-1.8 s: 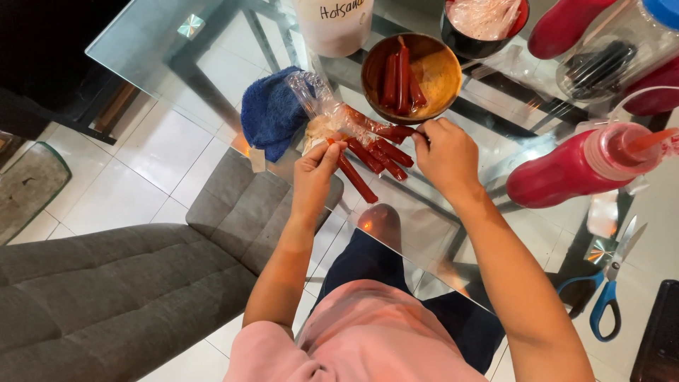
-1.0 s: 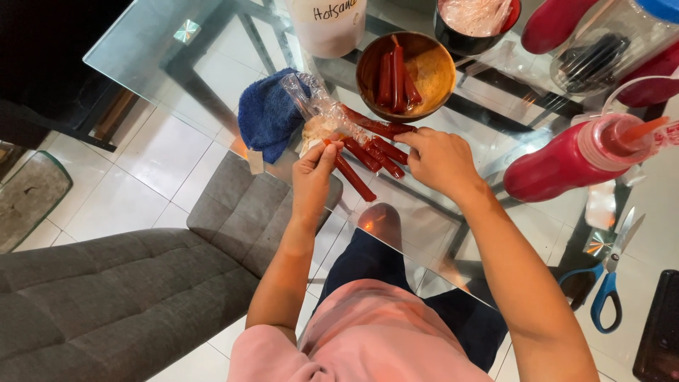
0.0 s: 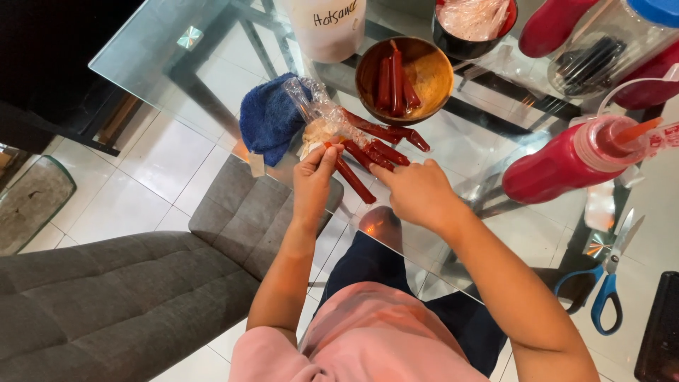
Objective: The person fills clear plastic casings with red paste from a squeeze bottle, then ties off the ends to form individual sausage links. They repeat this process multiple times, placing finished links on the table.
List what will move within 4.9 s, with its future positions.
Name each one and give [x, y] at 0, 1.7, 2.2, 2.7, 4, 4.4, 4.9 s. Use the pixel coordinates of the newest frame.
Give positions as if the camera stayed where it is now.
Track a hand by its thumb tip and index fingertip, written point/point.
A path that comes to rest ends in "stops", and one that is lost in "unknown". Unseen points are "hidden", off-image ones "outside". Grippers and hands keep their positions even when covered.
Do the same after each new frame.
clear plastic casing: hidden hidden hidden hidden hidden [399, 203] [422, 208]
left hand: [333, 147]/[342, 145] [433, 182]/[431, 193] [588, 202]/[584, 199] outside [491, 195]/[490, 198] [374, 180]/[371, 177] [389, 188]/[388, 190]

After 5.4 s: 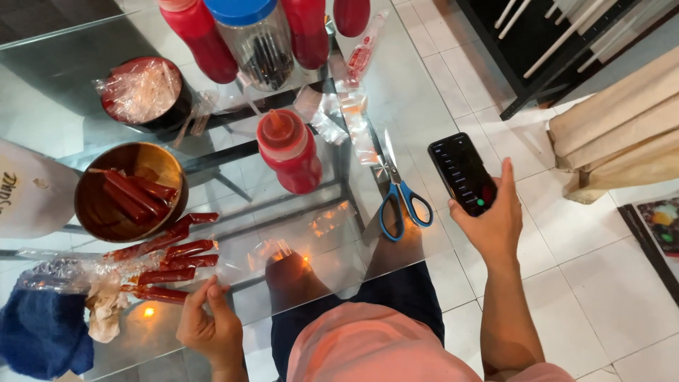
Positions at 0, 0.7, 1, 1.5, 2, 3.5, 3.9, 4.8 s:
black smartphone: [464, 174] [478, 175] [456, 176] [458, 189] stops
clear plastic casing: [242, 265] [242, 262] [277, 254] [314, 268] [315, 277] [315, 273] [318, 274] [321, 271]
left hand: [213, 285]/[212, 279] [216, 285]/[217, 279] [274, 277]/[282, 277] [324, 298]/[302, 316] [306, 294]/[300, 259] [303, 270]/[299, 249] [316, 272]/[306, 266] [311, 269]/[297, 260]
right hand: [453, 203]/[511, 160] [460, 202]/[529, 188] [451, 207]/[504, 163] [330, 311]/[319, 253] [323, 277]/[323, 272] [324, 262]/[322, 273] [319, 268]/[316, 275] [327, 262]/[323, 267]

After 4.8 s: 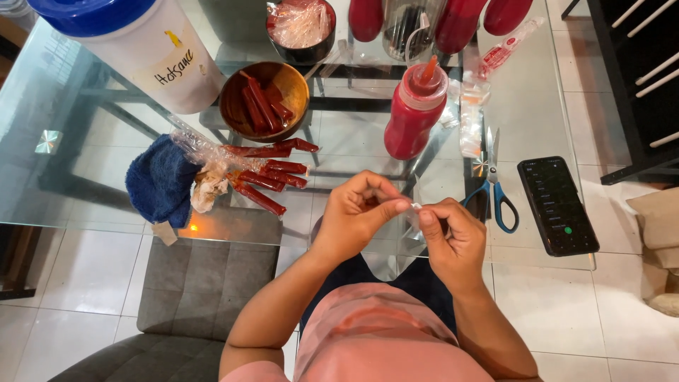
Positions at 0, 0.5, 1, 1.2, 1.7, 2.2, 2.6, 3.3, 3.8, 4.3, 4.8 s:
clear plastic casing: [414, 212] [410, 214] [424, 234] [436, 242] [48, 142] [401, 46] [408, 54] [411, 48] [413, 44] [406, 55] [414, 50]
left hand: [408, 206]/[397, 195] [403, 212]/[397, 180] [416, 237]/[419, 226] [433, 257]/[441, 256] [88, 127]/[75, 107] [425, 62]/[418, 47] [428, 72]/[424, 61] [423, 66]/[424, 53] [421, 62]/[421, 56] [418, 67]/[415, 62] [420, 70]/[423, 65]
right hand: [422, 206]/[414, 212] [420, 209]/[413, 213] [431, 216]/[446, 221] [420, 224]/[443, 224] [425, 119]/[474, 48] [391, 131]/[438, 72] [391, 138]/[440, 78] [482, 139]/[464, 150] [474, 111]/[484, 107] [425, 115]/[430, 90] [415, 45]/[413, 31]

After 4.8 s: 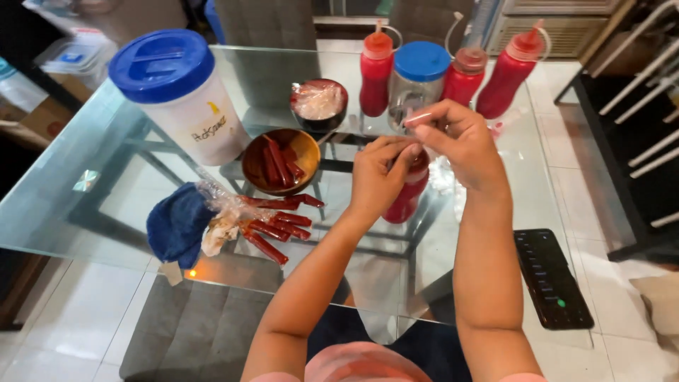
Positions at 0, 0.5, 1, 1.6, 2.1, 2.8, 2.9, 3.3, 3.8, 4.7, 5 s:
red squeeze bottle: [407, 188] [407, 188] [407, 188] [407, 188] [407, 188] [407, 188] [407, 188] [407, 188] [407, 182] [412, 119] [387, 115]
clear plastic casing: [414, 132] [434, 145] [432, 147] [427, 142] [425, 141] [423, 133] [423, 134] [419, 136] [409, 139] [361, 140] [353, 141]
left hand: [419, 147]/[422, 143] [421, 151]/[425, 151] [421, 151]/[424, 147] [424, 154]/[424, 130] [422, 151]/[421, 146] [424, 149]/[422, 138] [425, 150]/[422, 144] [421, 147]/[417, 134] [419, 149]/[418, 141] [367, 141]/[371, 126] [359, 141]/[364, 129]
right hand: [415, 128]/[413, 117] [433, 115]/[437, 110] [439, 115]/[438, 114] [433, 121]/[433, 123] [430, 126]/[430, 130] [441, 133]/[427, 124] [444, 133]/[428, 122] [438, 139]/[428, 124] [371, 210]/[407, 155] [422, 103]/[406, 95] [390, 99]/[383, 96]

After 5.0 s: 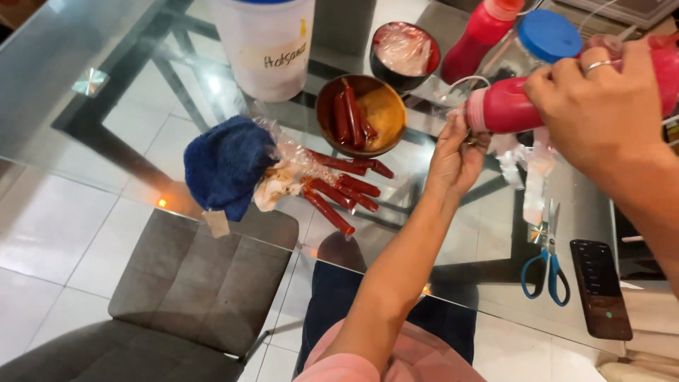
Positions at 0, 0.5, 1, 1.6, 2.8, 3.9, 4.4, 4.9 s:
red squeeze bottle: [541, 100] [516, 103] [513, 105] [516, 104] [530, 109] [549, 121] [501, 101] [501, 101]
clear plastic casing: [451, 112] [447, 113] [442, 115] [440, 118] [435, 123] [426, 129] [431, 129] [520, 154]
left hand: [462, 115]/[467, 102] [459, 117]/[463, 107] [458, 118]/[462, 108] [460, 116]/[458, 105] [459, 115]/[463, 106] [441, 109]/[446, 106] [449, 116]/[453, 107] [496, 178]/[523, 190]
right hand: [559, 82]/[552, 76] [544, 89]/[540, 76] [544, 98]/[542, 81] [557, 107]/[546, 83] [557, 121]/[561, 96] [509, 138]/[534, 115] [522, 120]/[561, 105] [560, 111]/[559, 107]

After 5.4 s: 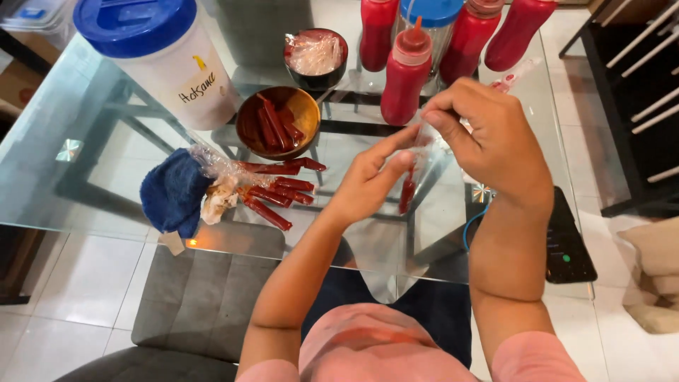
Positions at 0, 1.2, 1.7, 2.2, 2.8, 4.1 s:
clear plastic casing: [411, 178] [451, 139] [465, 136] [465, 138] [470, 156] [479, 154]
left hand: [408, 155]/[417, 126] [461, 140]/[469, 144] [460, 152]/[471, 154] [459, 158]/[468, 160] [453, 130]/[478, 124] [460, 166]/[466, 174]
right hand: [426, 112]/[429, 118] [500, 60]/[492, 75] [520, 49]/[508, 65] [521, 47]/[509, 67] [496, 81]/[490, 93] [528, 53]/[510, 76]

